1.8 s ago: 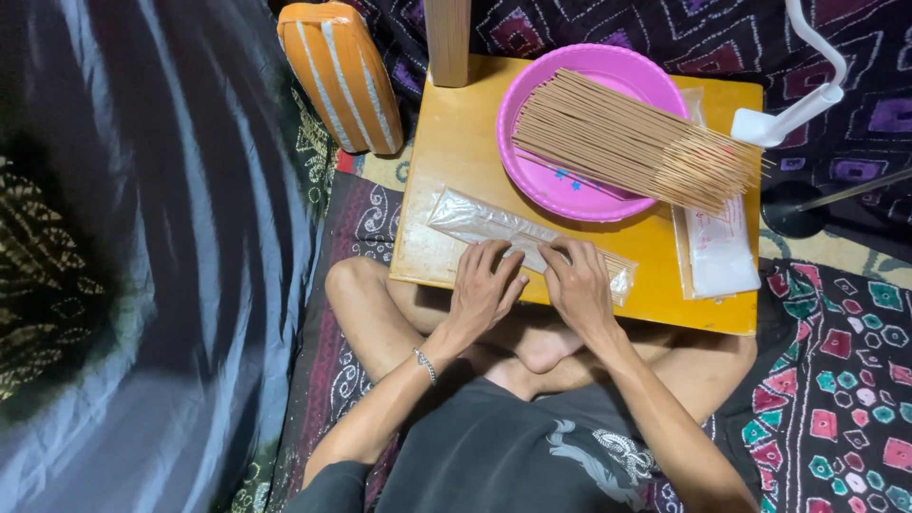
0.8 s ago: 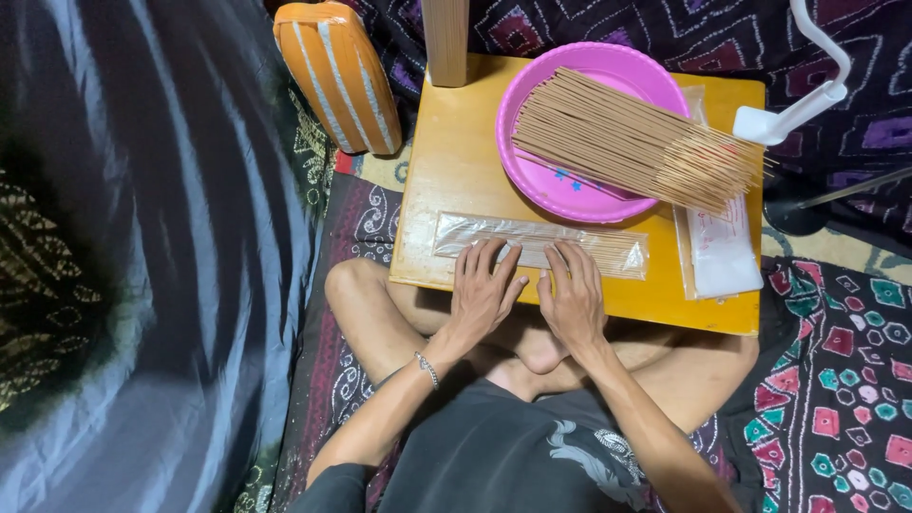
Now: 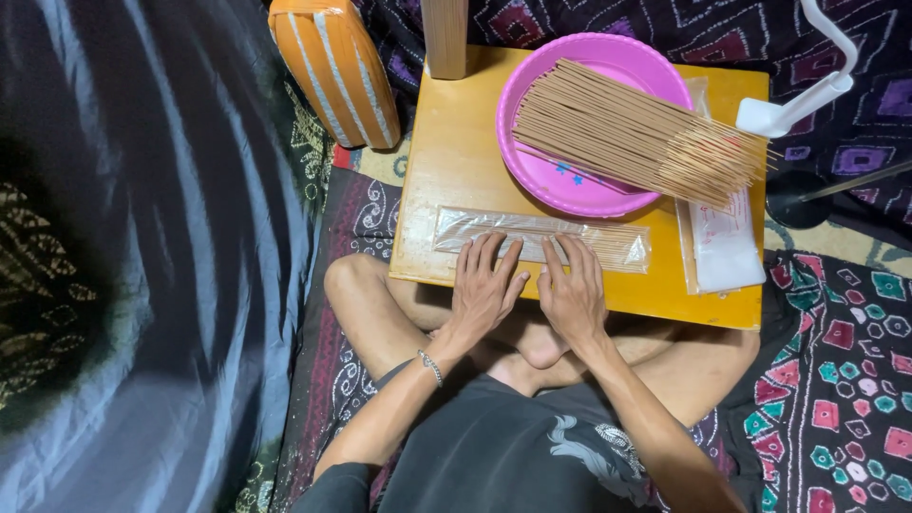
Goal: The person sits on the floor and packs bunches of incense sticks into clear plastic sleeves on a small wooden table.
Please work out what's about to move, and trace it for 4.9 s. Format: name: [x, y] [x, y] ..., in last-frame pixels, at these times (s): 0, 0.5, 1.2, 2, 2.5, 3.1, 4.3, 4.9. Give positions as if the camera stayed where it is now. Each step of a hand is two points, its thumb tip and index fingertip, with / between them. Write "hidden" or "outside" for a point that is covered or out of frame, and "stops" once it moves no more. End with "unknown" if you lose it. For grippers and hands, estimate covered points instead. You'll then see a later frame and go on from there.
clear plastic sleeve with incense sticks: [542, 239] [542, 239] [541, 241] [542, 239] [543, 239] [537, 237] [507, 224] [506, 234]
left hand: [529, 270]/[521, 241] [523, 275]/[518, 244] [504, 273]/[490, 237] [495, 268]/[488, 237] [501, 268]/[486, 238] [516, 264]/[509, 236] [553, 258]/[552, 241] [636, 199]/[639, 183]
right hand: [547, 265]/[545, 240] [532, 276]/[544, 243] [532, 277]/[543, 245] [532, 277]/[545, 245] [533, 278]/[544, 245] [528, 278]/[541, 247] [585, 259]/[588, 250] [666, 202]/[672, 205]

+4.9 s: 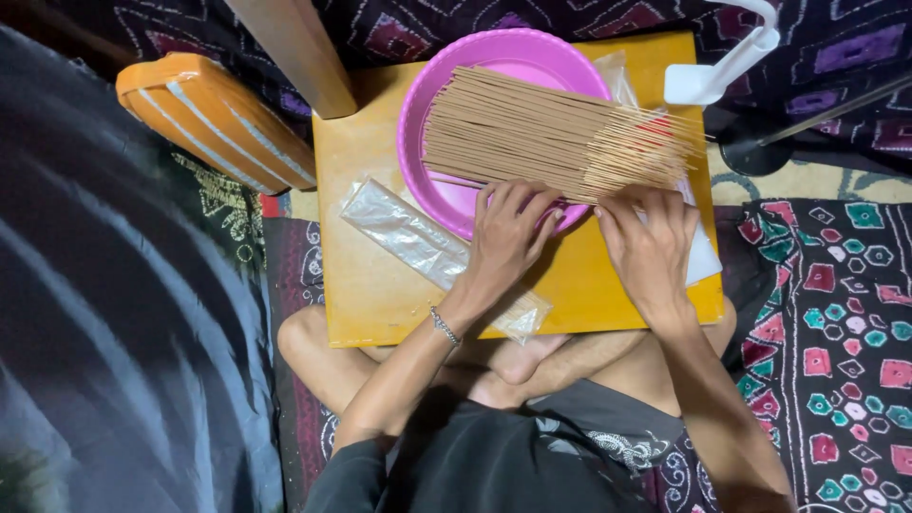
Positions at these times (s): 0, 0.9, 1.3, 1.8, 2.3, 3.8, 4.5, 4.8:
clear plastic sleeve with incense sticks: [445, 259] [445, 259] [445, 259] [445, 254] [443, 252] [430, 236] stops
single incense stick: hidden [585, 202] [609, 245] [606, 309] [612, 335] [636, 328] [651, 345] [627, 349]
left hand: [561, 211]/[561, 193] [568, 204]/[568, 184] [566, 248]/[566, 240] [516, 308]/[515, 300] [511, 320]/[511, 314] [503, 311]/[489, 287] [513, 299]/[508, 299] [520, 304]/[512, 302]
right hand: [595, 205]/[604, 207] [608, 204]/[609, 201] [602, 254]/[609, 236] [550, 310]/[553, 298] [530, 327]/[530, 317] [550, 303]/[547, 294] [557, 312]/[543, 302] [549, 314]/[532, 305]

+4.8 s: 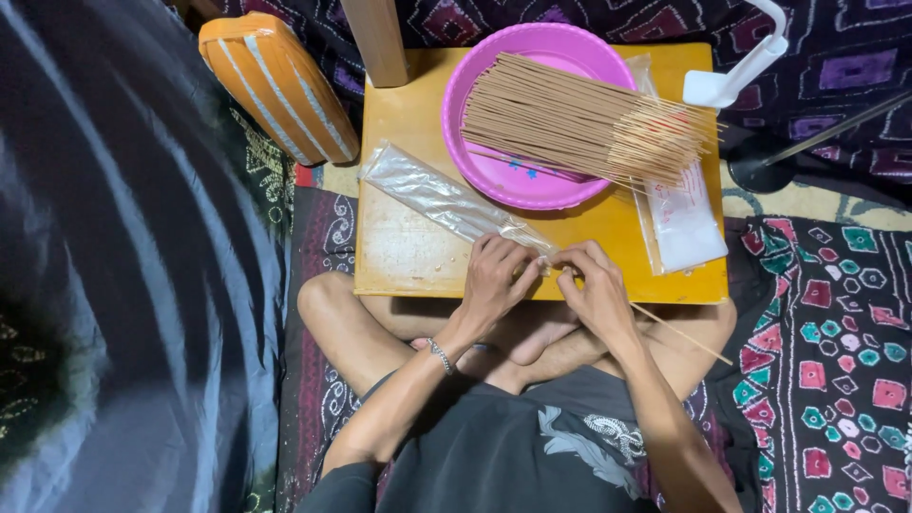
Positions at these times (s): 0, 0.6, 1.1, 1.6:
single incense stick: [637, 308] [604, 294] [574, 276] [560, 266]
right hand: [567, 275]/[553, 266] [546, 265]/[549, 268] [586, 289]/[584, 278] [567, 276]/[576, 272]

